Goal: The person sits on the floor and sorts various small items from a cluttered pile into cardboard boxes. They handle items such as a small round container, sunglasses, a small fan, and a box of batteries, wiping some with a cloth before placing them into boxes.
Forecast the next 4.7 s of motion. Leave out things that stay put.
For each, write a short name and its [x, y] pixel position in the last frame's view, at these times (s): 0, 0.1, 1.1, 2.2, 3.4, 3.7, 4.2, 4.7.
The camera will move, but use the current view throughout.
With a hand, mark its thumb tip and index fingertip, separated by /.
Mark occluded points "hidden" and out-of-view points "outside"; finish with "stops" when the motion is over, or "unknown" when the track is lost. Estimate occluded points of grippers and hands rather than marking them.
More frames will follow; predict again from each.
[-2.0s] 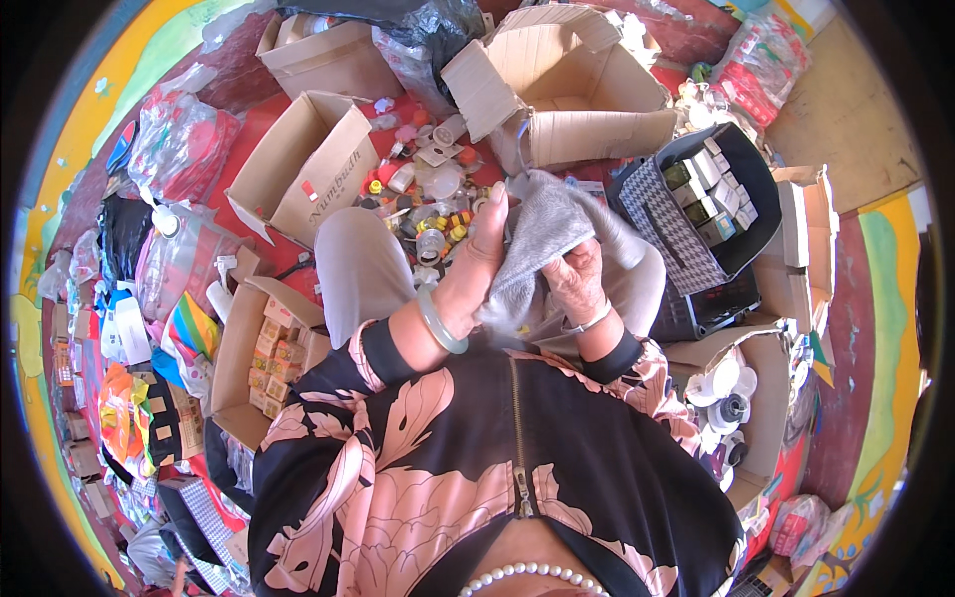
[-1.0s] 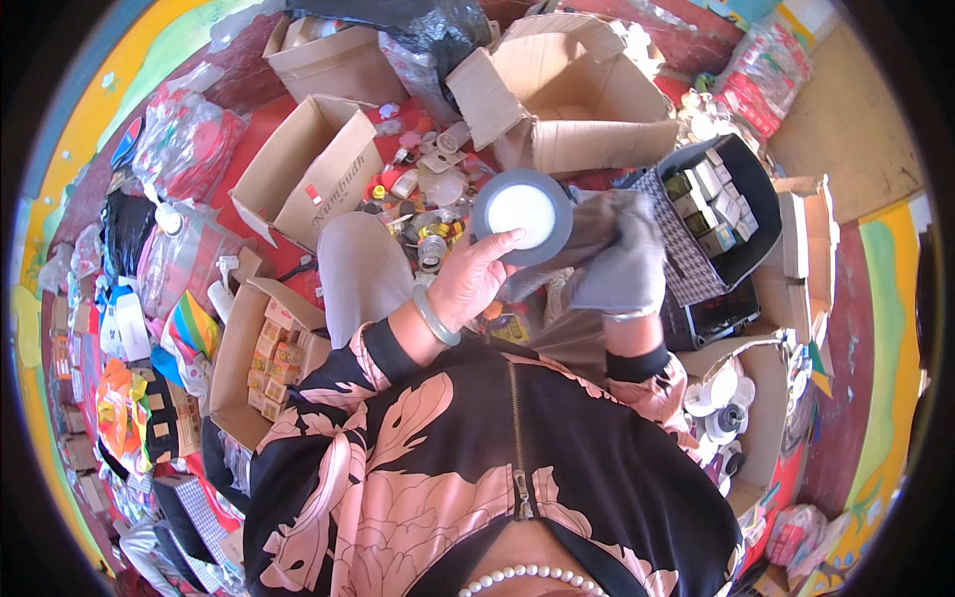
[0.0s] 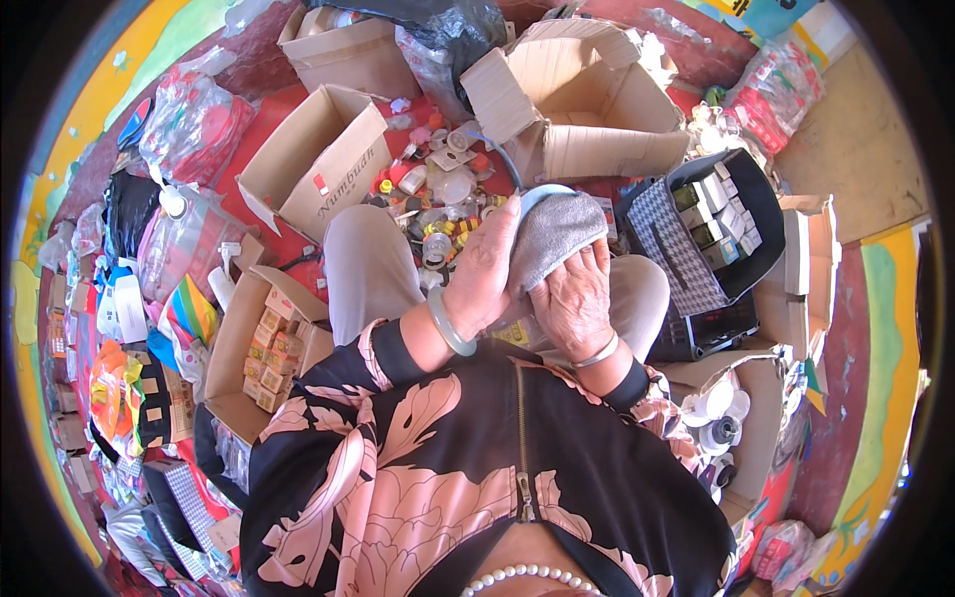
gray cloth: [555, 233] [555, 228] [551, 231] [620, 259] [779, 383] [773, 361] [752, 305] [723, 304]
round light with dark gray rim: [540, 197] [542, 195] [533, 195] [571, 236] [811, 346] [805, 358] [818, 402] [789, 402]
left hand: [512, 210]/[541, 199] [504, 196]/[547, 197] [495, 196]/[539, 197] [541, 238]/[548, 203] [799, 334]/[797, 333] [792, 338]/[797, 336] [741, 326]/[761, 305] [705, 307]/[729, 307]
right hand: [529, 280]/[533, 237] [521, 280]/[525, 236] [528, 290]/[514, 247] [640, 235]/[623, 216] [798, 367]/[801, 351] [811, 381]/[803, 360] [816, 416]/[811, 414] [782, 412]/[782, 410]

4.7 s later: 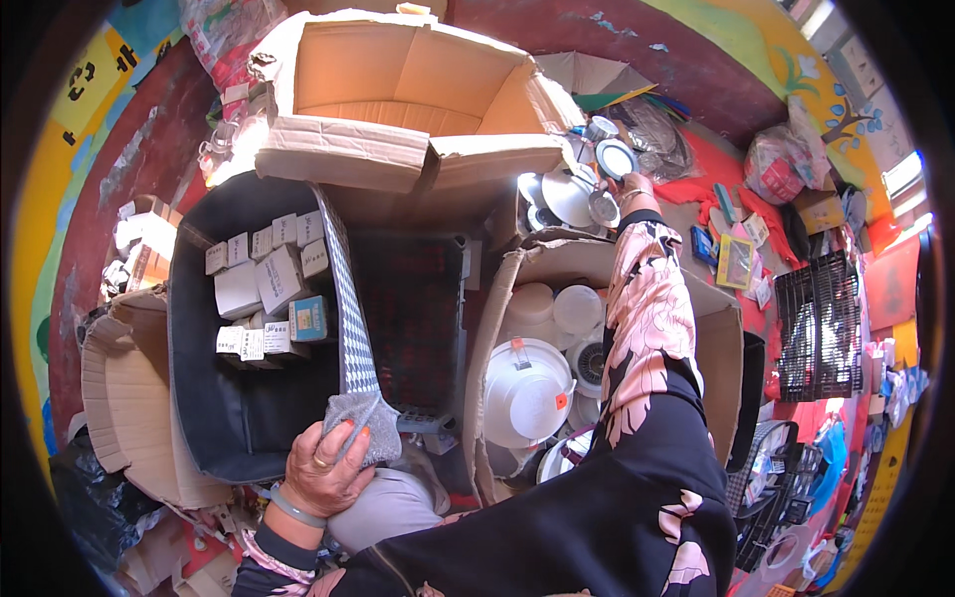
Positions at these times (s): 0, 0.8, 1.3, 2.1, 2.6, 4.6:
gray cloth: [367, 424] [369, 425] [369, 425] [368, 419] [376, 416] outside
round light with dark gray rim: [616, 160] [611, 158] [612, 158] [616, 167] [604, 142] hidden
right hand: [627, 178]/[623, 174] [602, 182]/[625, 156] [612, 178]/[620, 170] [604, 185]/[608, 170] [588, 168]/[591, 156] [258, 593]/[255, 587]

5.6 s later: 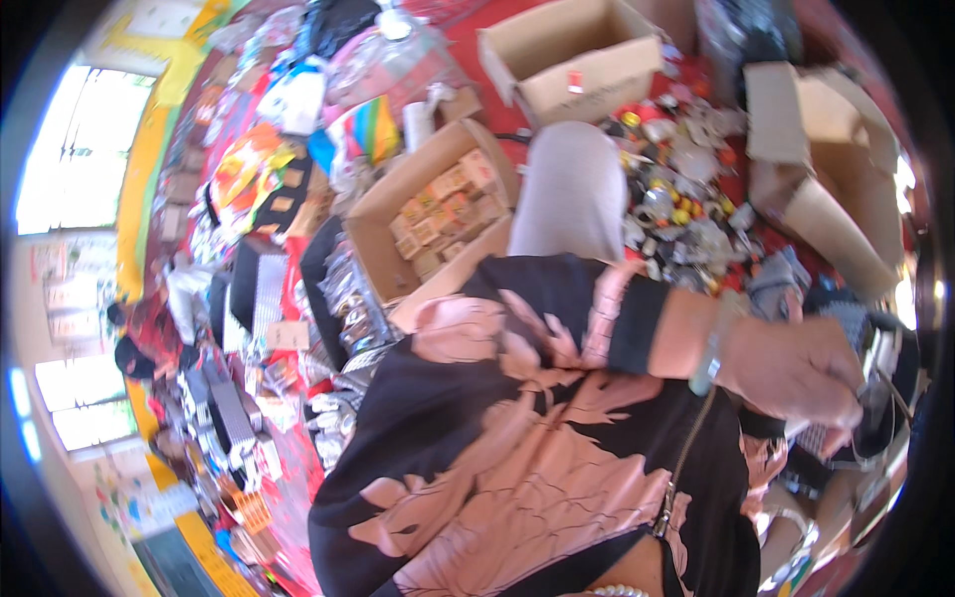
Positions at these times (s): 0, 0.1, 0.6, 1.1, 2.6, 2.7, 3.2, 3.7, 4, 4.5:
gray cloth: [776, 284] [778, 286] [763, 305] [761, 332] [749, 326] [739, 325] [771, 399] [727, 565] [735, 547] [849, 413]
thin-framed eyeglasses: [880, 403] [877, 405] [780, 256] [742, 261] [665, 168] [659, 173] [784, 317] [762, 566] [772, 538] [864, 396]
left hand: [843, 413]/[820, 444] [851, 411]/[831, 442] [746, 243]/[743, 267] [706, 248]/[702, 265] [622, 153]/[629, 154] [607, 158]/[616, 155] [765, 282]/[771, 282] [761, 309]/[755, 317] [741, 270]/[735, 276] [715, 265]/[710, 269]
right hand: [785, 324]/[779, 311] [786, 319]/[780, 307] [791, 298]/[784, 289] [790, 307]/[773, 278] [776, 301]/[757, 280] [764, 296]/[748, 275] [800, 364]/[793, 344] [734, 584]/[742, 573] [748, 564]/[754, 553] [869, 416]/[865, 410]

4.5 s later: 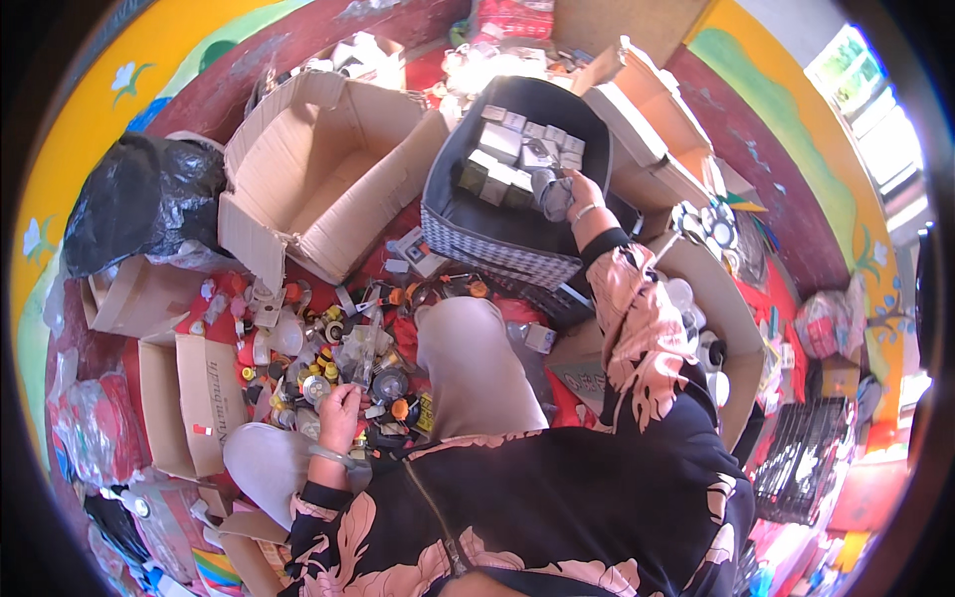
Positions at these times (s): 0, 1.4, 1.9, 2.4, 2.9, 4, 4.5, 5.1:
gray cloth: [554, 196] [347, 303] [361, 307] [349, 305] [333, 277] [288, 314] [246, 398] [281, 320]
white spotlight with black back and orange clips: [315, 388] [315, 388] [315, 388] [315, 388] [211, 404] [212, 413] [211, 402] [220, 410]
left hand: [355, 389]/[361, 391] [288, 396]/[292, 398] [332, 394]/[320, 396] [327, 389]/[325, 391] [227, 388]/[230, 361] [221, 386]/[225, 361] [230, 384]/[237, 365] [230, 382]/[238, 357]
right hand: [562, 165]/[556, 171] [331, 255]/[328, 273] [344, 265]/[338, 279] [331, 267]/[329, 281] [330, 236]/[316, 253] [277, 308]/[274, 295] [266, 403]/[241, 399] [285, 316]/[272, 305]

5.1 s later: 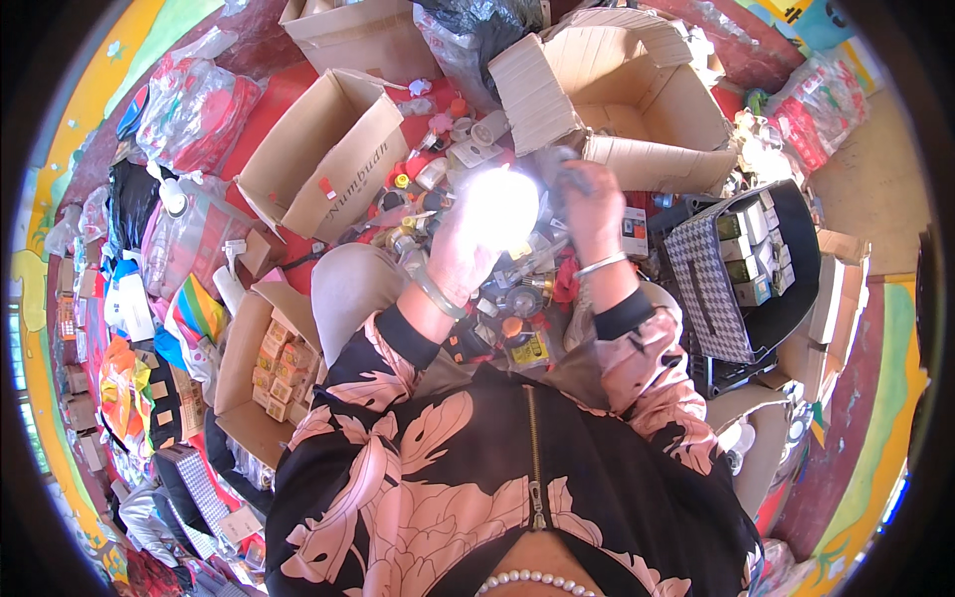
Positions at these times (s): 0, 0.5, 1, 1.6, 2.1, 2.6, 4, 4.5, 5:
gray cloth: [561, 182] [488, 218] [562, 183] [576, 204] [629, 179] [551, 219] [572, 220] [556, 228] [583, 220]
white spotlight with black back and orange clips: [501, 204] [489, 186] [493, 205] [471, 181] [493, 201] [526, 207] [527, 225] [533, 260] [550, 193]
left hand: [476, 183]/[502, 171] [455, 180]/[485, 172] [470, 175]/[495, 164] [446, 169]/[464, 146] [510, 219]/[493, 165] [522, 246]/[559, 237] [526, 231]/[522, 200] [545, 269]/[540, 229] [518, 221]/[529, 198]
right hand: [567, 184]/[568, 165] [491, 241]/[485, 196] [564, 204]/[549, 170] [605, 197]/[583, 172] [670, 168]/[642, 154] [560, 201]/[560, 177] [565, 215]/[557, 183] [561, 221]/[555, 200] [587, 190]/[581, 171]

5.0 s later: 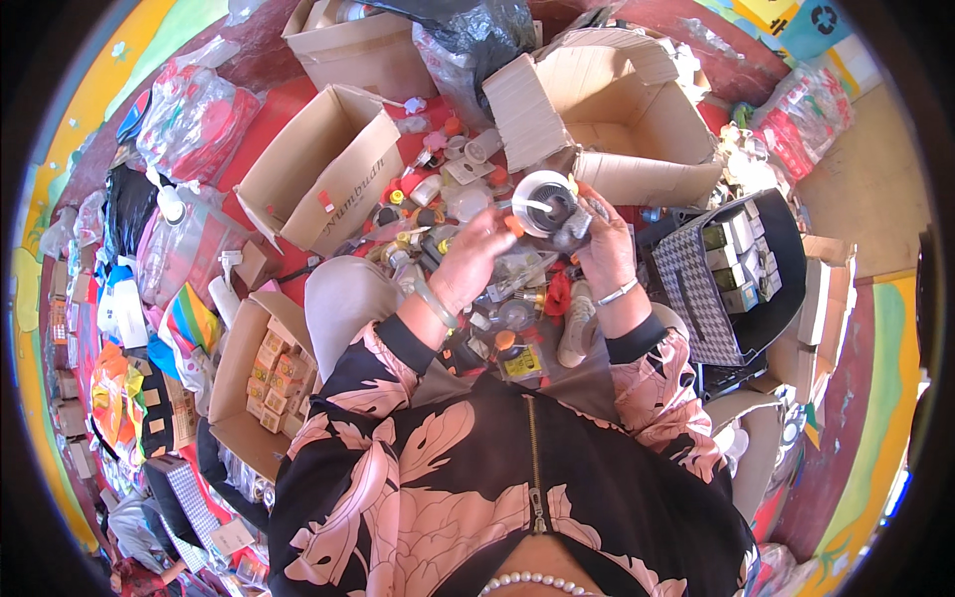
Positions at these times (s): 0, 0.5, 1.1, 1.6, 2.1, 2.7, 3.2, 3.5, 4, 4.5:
gray cloth: [575, 231] [577, 218] [552, 242] [545, 272] [537, 316] [563, 349] [641, 399] [719, 444] [795, 516] hidden
white spotlight with black back and orange clips: [545, 204] [508, 211] [524, 263] [485, 221] [487, 271] [529, 289] [634, 335] [730, 395] [820, 490] hidden
left hand: [514, 232]/[524, 210] [498, 229]/[482, 194] [511, 285]/[510, 247] [465, 237]/[470, 209] [466, 273]/[480, 240] [504, 284]/[524, 253] [620, 337]/[639, 303] [721, 384]/[727, 361] [687, 415]/[704, 413] [690, 407]/[702, 410]
right hand: [578, 203]/[572, 185] [599, 214]/[596, 175] [551, 261]/[538, 217] [547, 273]/[531, 254] [517, 288]/[520, 287] [548, 318]/[545, 318] [645, 368]/[641, 360] [732, 435]/[729, 428] [817, 502]/[812, 506] [787, 430]/[785, 433]

